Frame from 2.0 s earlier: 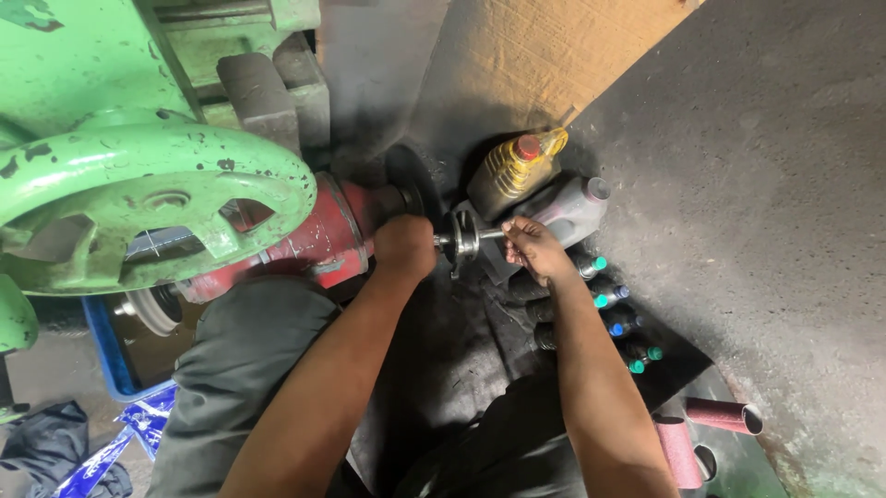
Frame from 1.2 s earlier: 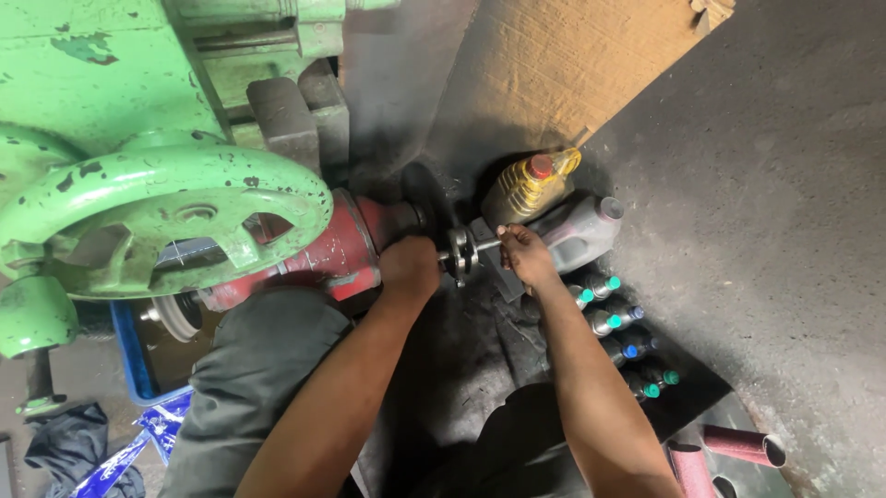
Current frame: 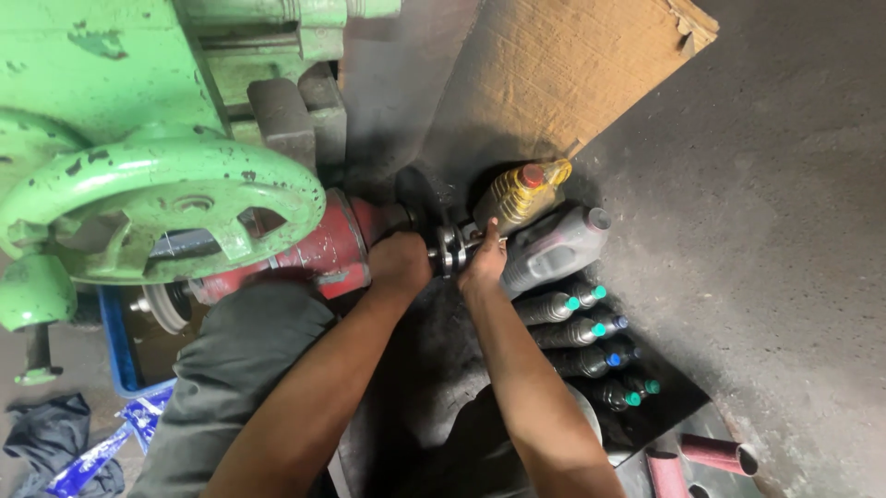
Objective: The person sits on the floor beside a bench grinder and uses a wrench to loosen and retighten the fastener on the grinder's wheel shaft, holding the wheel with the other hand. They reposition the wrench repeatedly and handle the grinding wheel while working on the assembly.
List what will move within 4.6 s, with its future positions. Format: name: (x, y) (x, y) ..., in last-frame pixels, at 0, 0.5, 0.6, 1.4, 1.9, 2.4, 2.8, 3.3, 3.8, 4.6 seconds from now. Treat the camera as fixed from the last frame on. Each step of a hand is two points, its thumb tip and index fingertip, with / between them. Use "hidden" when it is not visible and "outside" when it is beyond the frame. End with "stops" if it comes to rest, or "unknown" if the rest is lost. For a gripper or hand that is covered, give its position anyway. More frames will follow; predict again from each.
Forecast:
small steel crankshaft: (451, 249) (458, 239) (464, 237) (469, 277) (438, 302) (452, 300) (455, 297) (451, 285) stops
left hand: (421, 262)/(415, 258) (442, 258)/(425, 251) (454, 257)/(439, 253) (418, 213)/(422, 241) (424, 280)/(433, 298) (461, 291)/(463, 304) (462, 291)/(467, 296) (454, 281)/(459, 290) (460, 282)/(461, 291) (456, 277)/(463, 282)
right hand: (494, 219)/(487, 221) (503, 206)/(488, 209) (513, 204)/(498, 202) (501, 258)/(477, 283) (457, 277)/(442, 320) (488, 275)/(455, 312) (492, 278)/(467, 315) (472, 280)/(469, 289) (480, 273)/(467, 302) (477, 274)/(452, 305)

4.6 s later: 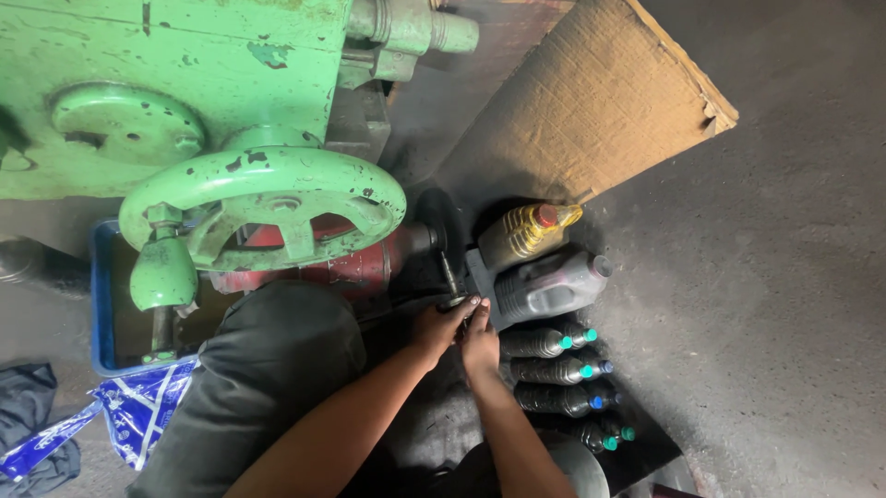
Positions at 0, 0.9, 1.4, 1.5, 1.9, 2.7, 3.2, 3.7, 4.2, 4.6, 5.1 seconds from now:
small steel crankshaft: (460, 307) (451, 307) (459, 312) (460, 314) (460, 315) (450, 316) (437, 320) (443, 304) (423, 310) (431, 311) (439, 328)
left hand: (473, 302)/(477, 307) (470, 300)/(459, 308) (473, 301)/(464, 311) (473, 304)/(468, 314) (474, 311)/(473, 322) (468, 313)/(468, 317) (452, 313)/(444, 327) (462, 300)/(452, 308) (440, 305)/(433, 317) (447, 306)/(442, 310) (460, 329)/(448, 332)
right hand: (489, 301)/(459, 327) (488, 307)/(458, 337) (495, 304)/(466, 331) (495, 303)/(467, 331) (492, 307)/(462, 338) (479, 312)/(456, 335) (468, 321)/(435, 343) (464, 319)/(429, 320) (454, 313)/(424, 324) (465, 312)/(427, 331) (467, 337)/(431, 341)

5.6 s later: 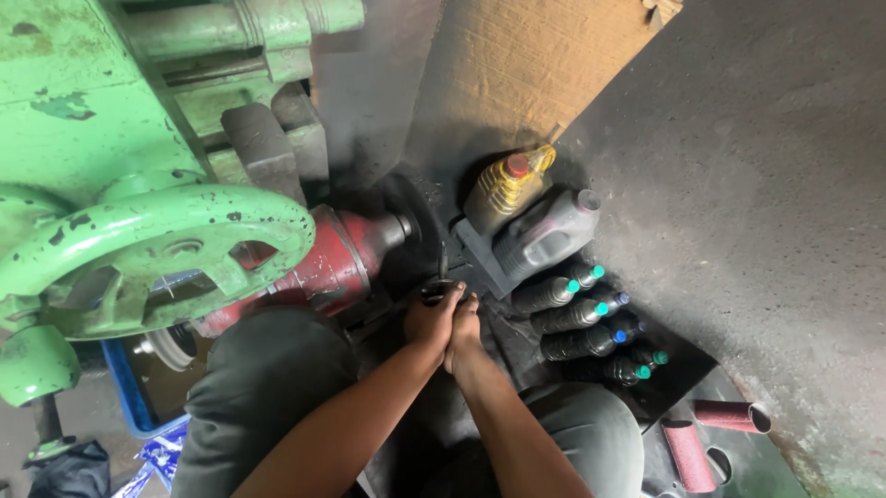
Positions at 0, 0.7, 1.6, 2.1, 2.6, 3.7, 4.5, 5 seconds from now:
small steel crankshaft: (440, 292) (432, 300) (447, 292) (430, 299) (428, 298) (433, 294) (460, 280) (434, 298)
left hand: (459, 287)/(446, 295) (451, 293)/(444, 303) (463, 282)/(448, 289) (448, 288)/(433, 293) (447, 290)/(432, 302) (449, 288)/(438, 297) (477, 279)/(460, 294) (451, 291)/(430, 307)
right hand: (475, 294)/(441, 304) (469, 297)/(438, 309) (482, 289)/(450, 297) (465, 294)/(432, 308) (463, 300)/(432, 312) (467, 294)/(440, 310) (498, 287)/(461, 293) (469, 298)/(438, 312)

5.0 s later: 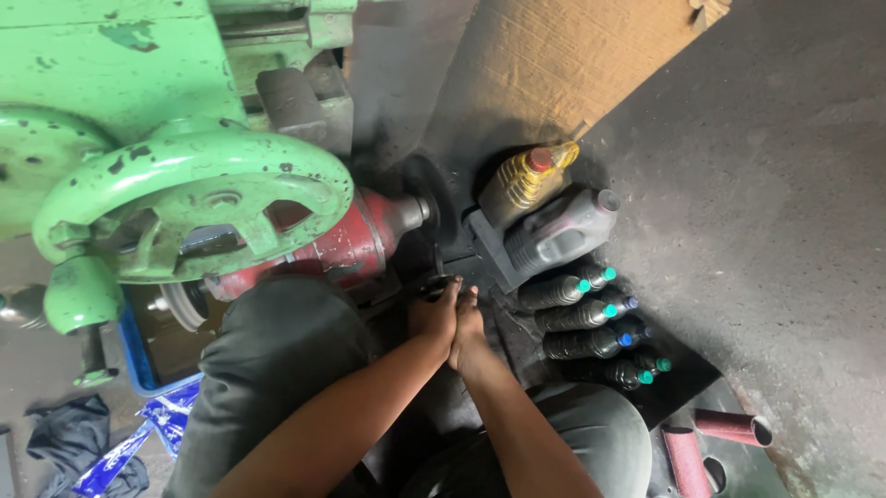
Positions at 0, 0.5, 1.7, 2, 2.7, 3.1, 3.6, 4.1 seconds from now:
small steel crankshaft: (439, 288) (439, 285) (438, 277) (439, 285) (447, 275) (445, 265) (473, 238) (447, 259)
left hand: (458, 281)/(435, 296) (457, 278)/(434, 292) (457, 269)/(441, 280) (457, 276)/(440, 290) (467, 268)/(452, 287) (463, 257)/(444, 264) (491, 238)/(474, 246) (467, 253)/(445, 259)
right hand: (474, 290)/(442, 303) (475, 288)/(447, 298) (474, 277)/(445, 292) (473, 286)/(445, 297) (483, 274)/(453, 288) (484, 266)/(454, 281) (512, 248)/(471, 254) (486, 260)/(457, 271)

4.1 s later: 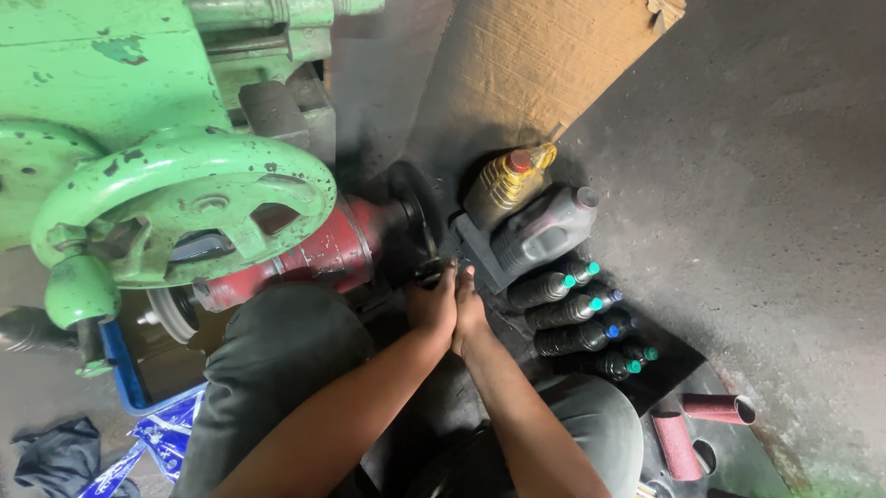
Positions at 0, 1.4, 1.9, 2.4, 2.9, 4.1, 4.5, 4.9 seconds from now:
small steel crankshaft: (433, 273) (456, 288) (437, 290) (461, 284) (450, 296) (447, 281) (446, 287) (454, 286)
left hand: (453, 266)/(431, 273) (472, 283)/(448, 297) (456, 278)/(450, 293) (479, 280)/(466, 292) (465, 284)/(453, 298) (462, 275)/(456, 290) (462, 275)/(459, 297) (471, 281)/(437, 302)
right hand: (473, 272)/(444, 284) (487, 289)/(459, 299) (472, 281)/(449, 301) (496, 286)/(464, 297) (480, 288)/(455, 307) (476, 283)/(452, 304) (473, 284)/(451, 300) (483, 287)/(451, 298)

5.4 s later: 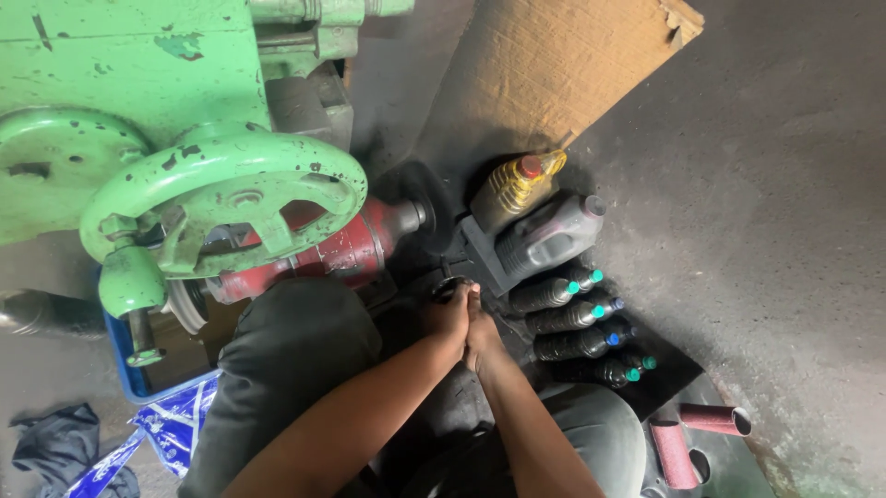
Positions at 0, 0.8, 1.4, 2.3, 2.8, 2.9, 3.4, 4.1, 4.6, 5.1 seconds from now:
small steel crankshaft: (450, 290) (455, 279) (423, 278) (444, 287) (476, 295) (470, 292) (468, 282) (473, 276) (472, 269) (471, 269)
left hand: (467, 285)/(457, 298) (470, 277)/(458, 291) (437, 270)/(422, 280) (454, 276)/(455, 287) (423, 276)/(411, 252) (428, 307)/(425, 284) (432, 295)/(424, 293) (440, 286)/(433, 286) stops
right hand: (479, 289)/(448, 304) (484, 285)/(453, 297) (454, 281)/(422, 297) (470, 280)/(444, 297) (489, 305)/(480, 292) (487, 307)/(482, 292) (490, 278)/(494, 280) (498, 272)/(499, 267) (498, 265)/(498, 258) (494, 264)/(498, 266)

